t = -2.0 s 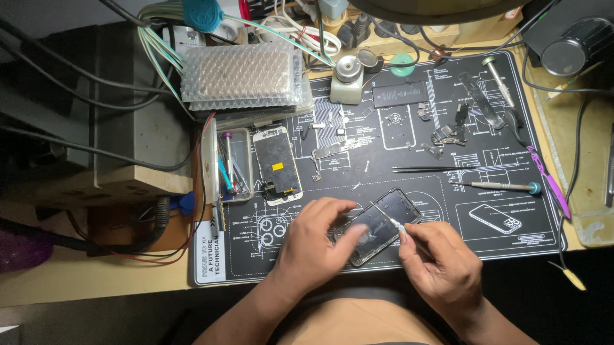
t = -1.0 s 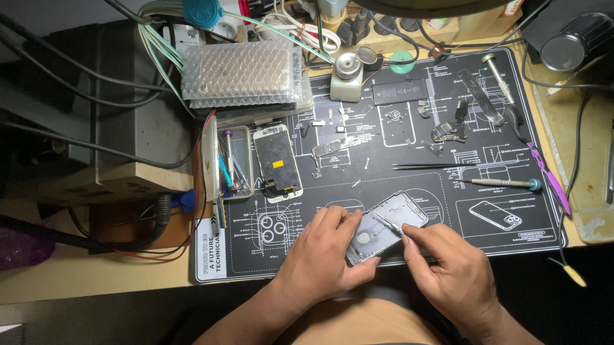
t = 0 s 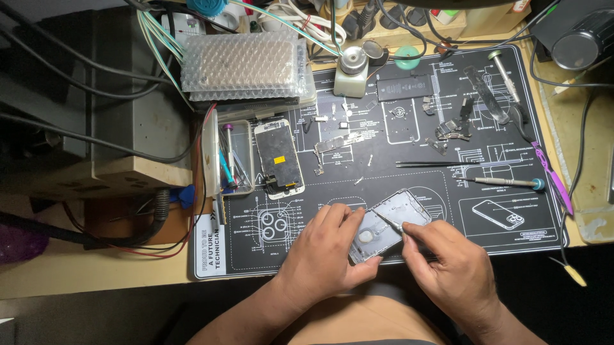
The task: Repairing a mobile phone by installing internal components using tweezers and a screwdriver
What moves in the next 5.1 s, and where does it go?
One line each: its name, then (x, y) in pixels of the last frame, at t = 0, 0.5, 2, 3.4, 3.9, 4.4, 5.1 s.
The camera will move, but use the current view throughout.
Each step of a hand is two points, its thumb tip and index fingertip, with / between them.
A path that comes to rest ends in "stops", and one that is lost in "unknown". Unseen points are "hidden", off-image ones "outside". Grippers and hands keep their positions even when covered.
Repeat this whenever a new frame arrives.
left hand: (377, 261)/(363, 212) (377, 261)/(363, 212) (378, 260)/(362, 211) (379, 260)/(362, 210) (358, 220)/(362, 207) (363, 204)/(373, 212) (359, 198)/(373, 205)
right hand: (409, 238)/(405, 226) (408, 237)/(405, 226) (403, 244)/(400, 229) (402, 243)/(399, 231) (408, 251)/(408, 240) (399, 246)/(399, 236) (400, 241)/(401, 232)

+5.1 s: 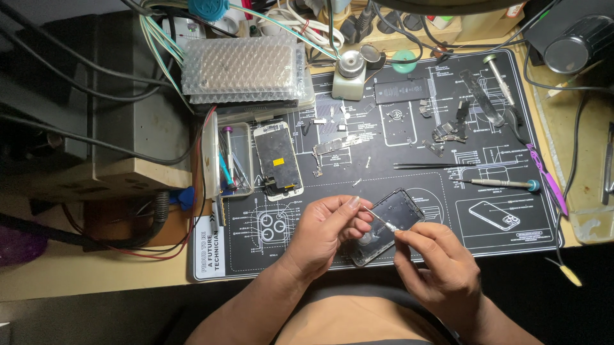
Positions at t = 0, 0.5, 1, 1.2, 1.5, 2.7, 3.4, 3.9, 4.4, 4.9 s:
silver screwdriver with black cap: (398, 233) (397, 232) (396, 233) (396, 233) (396, 233) (415, 239) (404, 239) stops
left hand: (357, 200)/(371, 207) (361, 203)/(371, 207) (360, 204)/(369, 207) (359, 204)/(370, 208) (358, 202)/(371, 208) (384, 267)/(362, 214) (382, 256)/(361, 213) stops
right hand: (398, 242)/(398, 233) (397, 241)/(397, 232) (395, 245)/(395, 233) (395, 244)/(395, 234) (396, 241)/(396, 232) (416, 244)/(416, 237) (405, 242)/(404, 234) (404, 241)/(402, 234) (403, 241)/(402, 232) (401, 244)/(408, 241)

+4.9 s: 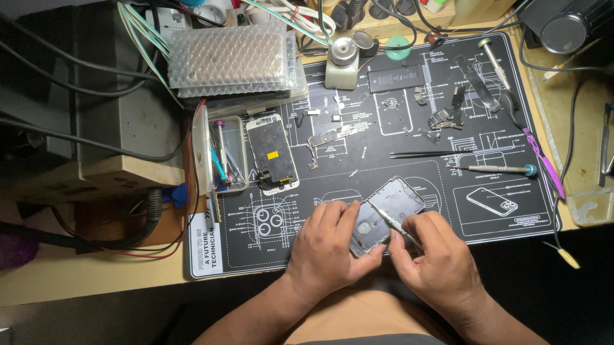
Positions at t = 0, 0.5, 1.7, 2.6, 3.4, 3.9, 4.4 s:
right hand: (398, 234)/(405, 230) (400, 229)/(398, 219) (399, 230)/(400, 218) (393, 232)/(403, 215) (393, 235)/(405, 220) (398, 233)/(404, 225) (396, 231)/(401, 224)

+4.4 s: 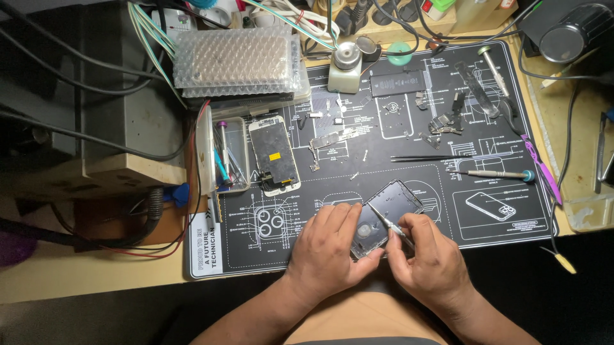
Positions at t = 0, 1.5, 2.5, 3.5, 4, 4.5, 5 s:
silver screwdriver with black cap: (397, 231) (444, 190) (420, 182) stops
black tweezers: (432, 158) (432, 158) (390, 147) (385, 147) (390, 147) (386, 145) (385, 147)
left hand: (380, 250)/(359, 206) (370, 245)/(366, 192) (363, 245)/(359, 198) (364, 246)/(359, 204) stops
right hand: (396, 233)/(401, 227) (439, 189)/(435, 180) (409, 148)/(388, 142) (398, 150)/(379, 141) (403, 148)/(392, 145) (398, 147)/(386, 144) (397, 150)/(381, 146)

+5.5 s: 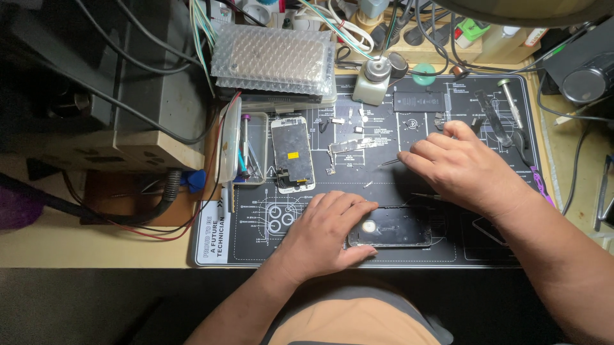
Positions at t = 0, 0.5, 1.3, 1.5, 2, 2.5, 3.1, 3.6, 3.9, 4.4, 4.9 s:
phone back housing: (387, 226) (391, 223) (380, 235) (384, 232) (360, 226) (356, 222) (347, 222) (376, 227) stops
black tweezers: (407, 158) (407, 198) (435, 193) (439, 191) (443, 182) (437, 187) (422, 192) (389, 207) (385, 211) (386, 208) (392, 207)
left hand: (374, 253)/(375, 207) (376, 245)/(368, 192) (366, 264)/(360, 233) (382, 234)/(376, 220) (360, 245)/(351, 187) (376, 263)/(341, 192) (331, 239)/(343, 212) (372, 248)/(365, 231) (371, 260)/(361, 234) (362, 221)/(358, 214) (364, 212)/(356, 221)
right hand: (419, 164)/(403, 156) (431, 202)/(414, 194) (452, 207)/(432, 195) (461, 194)/(445, 187) (459, 189)/(447, 179) (451, 193)/(436, 184) (447, 195)/(426, 188) (417, 209)/(405, 202) (399, 212)/(401, 214) (398, 208)/(404, 214) (415, 213)/(405, 213)

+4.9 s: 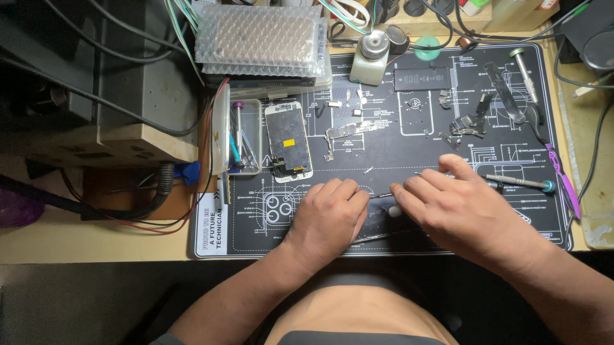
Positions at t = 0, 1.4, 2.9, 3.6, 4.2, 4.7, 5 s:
silver screwdriver with black cap: (487, 182) (487, 182) (455, 170) (421, 131) (429, 154) (420, 166) (419, 169)
black tweezers: (391, 195) (396, 195) hidden (478, 162) stops
left hand: (363, 200)/(355, 209) (356, 194)/(355, 210) (363, 202)/(357, 206) (366, 201)/(356, 204) (364, 203)/(362, 200) (369, 194)/(372, 188) (367, 195)/(368, 192)
right hand: (417, 199)/(407, 200) (407, 199)/(403, 193) (438, 171)/(435, 156) (407, 137)/(403, 135) (412, 161)/(406, 157) (400, 178)/(390, 172) (401, 181)/(392, 178)

